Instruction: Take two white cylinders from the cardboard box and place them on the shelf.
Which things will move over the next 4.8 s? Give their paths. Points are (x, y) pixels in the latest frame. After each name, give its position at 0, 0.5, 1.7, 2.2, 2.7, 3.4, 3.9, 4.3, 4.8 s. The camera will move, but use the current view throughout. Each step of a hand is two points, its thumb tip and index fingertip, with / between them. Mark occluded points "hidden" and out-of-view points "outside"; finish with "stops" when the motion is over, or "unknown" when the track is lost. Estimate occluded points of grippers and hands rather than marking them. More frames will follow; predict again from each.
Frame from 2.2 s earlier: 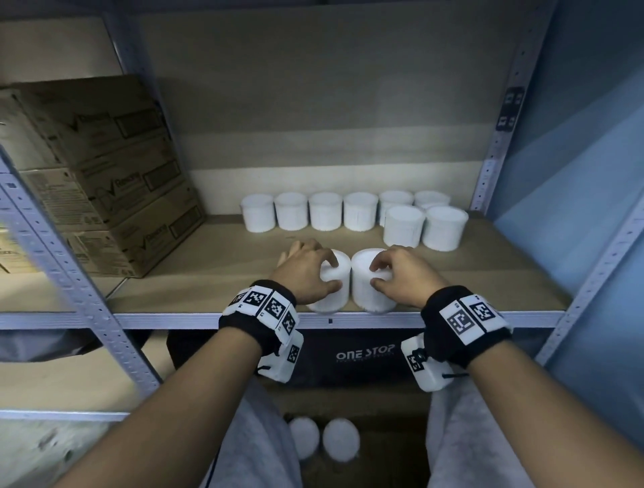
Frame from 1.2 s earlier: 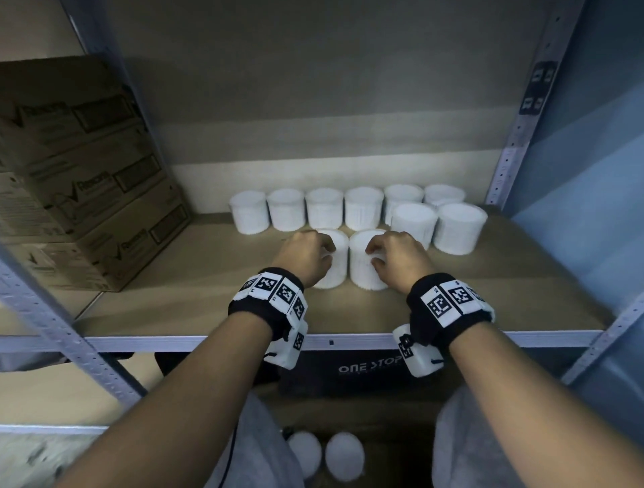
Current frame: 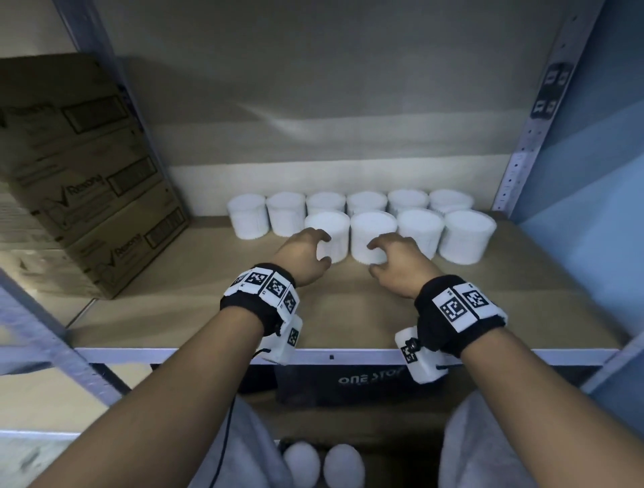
white cylinder tub: (302, 464) (302, 464) (312, 469) (313, 470) (307, 456) (263, 424) (235, 358) (242, 330) (240, 323)
white cylinder tub: (344, 466) (344, 466) (339, 471) (338, 474) (338, 454) (325, 430) (304, 361) (312, 321) (306, 315)
left hand: (330, 256)/(328, 234) (321, 351)/(322, 326) (310, 470)/(313, 444) (312, 462)/(318, 450) (313, 482)/(310, 428) (269, 452)/(270, 382) (242, 375)/(246, 303) (256, 337)/(251, 285) (256, 316)/(250, 279)
right hand: (371, 264)/(369, 241) (360, 355)/(357, 343) (334, 487)/(334, 445) (326, 483)/(333, 453) (323, 473)/(329, 433) (312, 459)/(304, 393) (292, 378)/(284, 317) (297, 332)/(297, 287) (295, 312)/(300, 281)

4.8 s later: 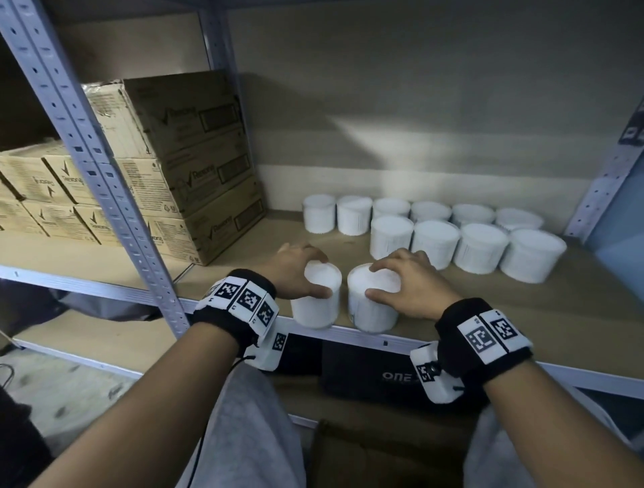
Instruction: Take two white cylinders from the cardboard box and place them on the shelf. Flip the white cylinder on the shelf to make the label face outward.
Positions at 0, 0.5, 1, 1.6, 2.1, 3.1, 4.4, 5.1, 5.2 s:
white cylinder tub: (317, 295) (315, 283) (315, 252) (316, 232) (318, 227) stops
white cylinder tub: (372, 298) (360, 284) (349, 254) (343, 236) (345, 232) (353, 231) stops
left hand: (330, 291)/(326, 261) (317, 279)/(321, 265) (314, 246)/(316, 236) (312, 229)/(316, 220) (314, 224)/(318, 215) (490, 217)/(487, 204) (502, 238)/(491, 227) stops
right hand: (364, 292)/(369, 269) (364, 280)/(359, 275) (351, 248)/(349, 245) (346, 228)/(345, 228) (348, 226)/(347, 223) (545, 223)/(542, 218) (527, 236)/(538, 229) (542, 240)/(525, 228) (528, 234)/(534, 227)

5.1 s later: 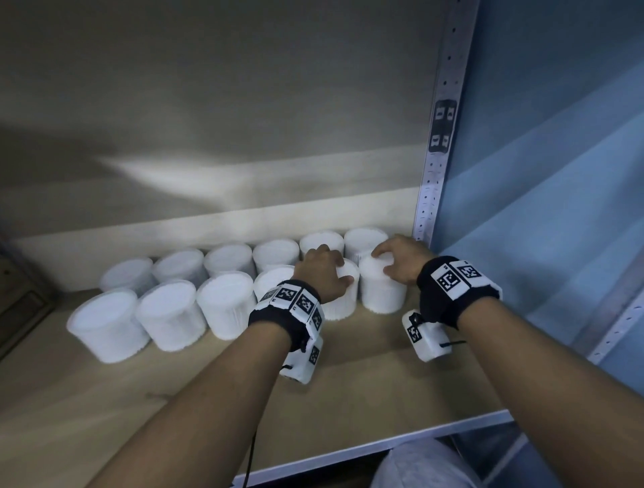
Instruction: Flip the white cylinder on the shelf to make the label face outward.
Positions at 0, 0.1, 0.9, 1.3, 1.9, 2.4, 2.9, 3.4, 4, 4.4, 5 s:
right hand: (387, 271)/(371, 257) (373, 268)/(379, 254) (385, 281)/(369, 264) (369, 275)/(380, 257) (371, 267)/(379, 253) (373, 276)/(374, 258) (374, 269)/(395, 260) (374, 265)/(382, 252) (376, 279)/(375, 258) stops

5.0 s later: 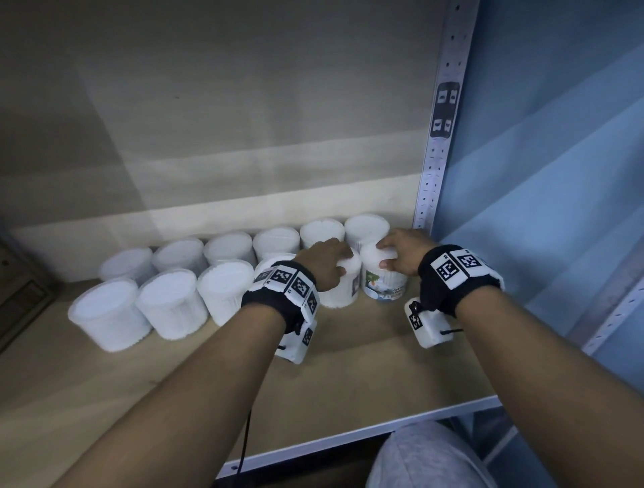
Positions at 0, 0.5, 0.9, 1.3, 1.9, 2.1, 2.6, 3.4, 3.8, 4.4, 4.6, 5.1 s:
white cylinder tub: (340, 280) (341, 279) (340, 278) (340, 277) (339, 278) (338, 277) (339, 277) (343, 286) (360, 317) (383, 368) (384, 370) (379, 369)
white cylinder tub: (383, 273) (383, 272) (383, 272) (383, 272) (383, 272) (383, 272) (384, 272) (388, 279) (408, 307) (440, 349) stops
left hand: (342, 269)/(347, 252) (351, 259)/(335, 244) (342, 264)/(347, 242) (352, 258)/(336, 242) (344, 264)/(347, 243) (344, 258)/(339, 244) (348, 265)/(339, 247) (354, 273)/(344, 255) (373, 301)/(362, 279) (403, 352)/(389, 324) (403, 355)/(388, 326) (395, 346)/(385, 322)
right hand: (377, 264)/(377, 244) (377, 265)/(377, 244) (375, 266)/(376, 245) (378, 265)/(378, 243) (377, 266)/(377, 245) (376, 266)/(377, 246) (375, 266)/(377, 245) (380, 270)/(385, 250) (402, 300)/(404, 274) (436, 349)/(432, 316) (438, 351)/(433, 319) (437, 343)/(433, 313)

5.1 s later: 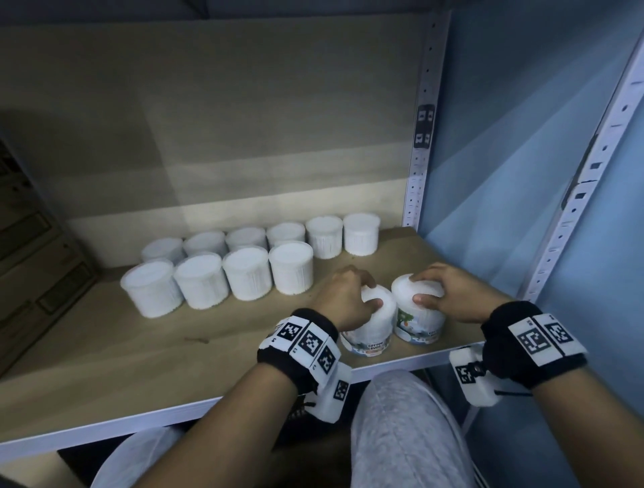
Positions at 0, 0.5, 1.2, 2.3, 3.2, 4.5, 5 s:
white cylinder tub: (368, 322) (353, 327) stops
white cylinder tub: (419, 310) (417, 282) stops
left hand: (379, 299)/(373, 285) (278, 251)/(275, 241) (252, 260)/(246, 248) (255, 262)/(249, 250) stops
right hand: (412, 298)/(411, 280) (314, 238)/(318, 235) (276, 260)/(297, 244) (273, 259)/(289, 248) (274, 256)/(289, 242) (287, 262)/(283, 245) (277, 256)/(298, 242)

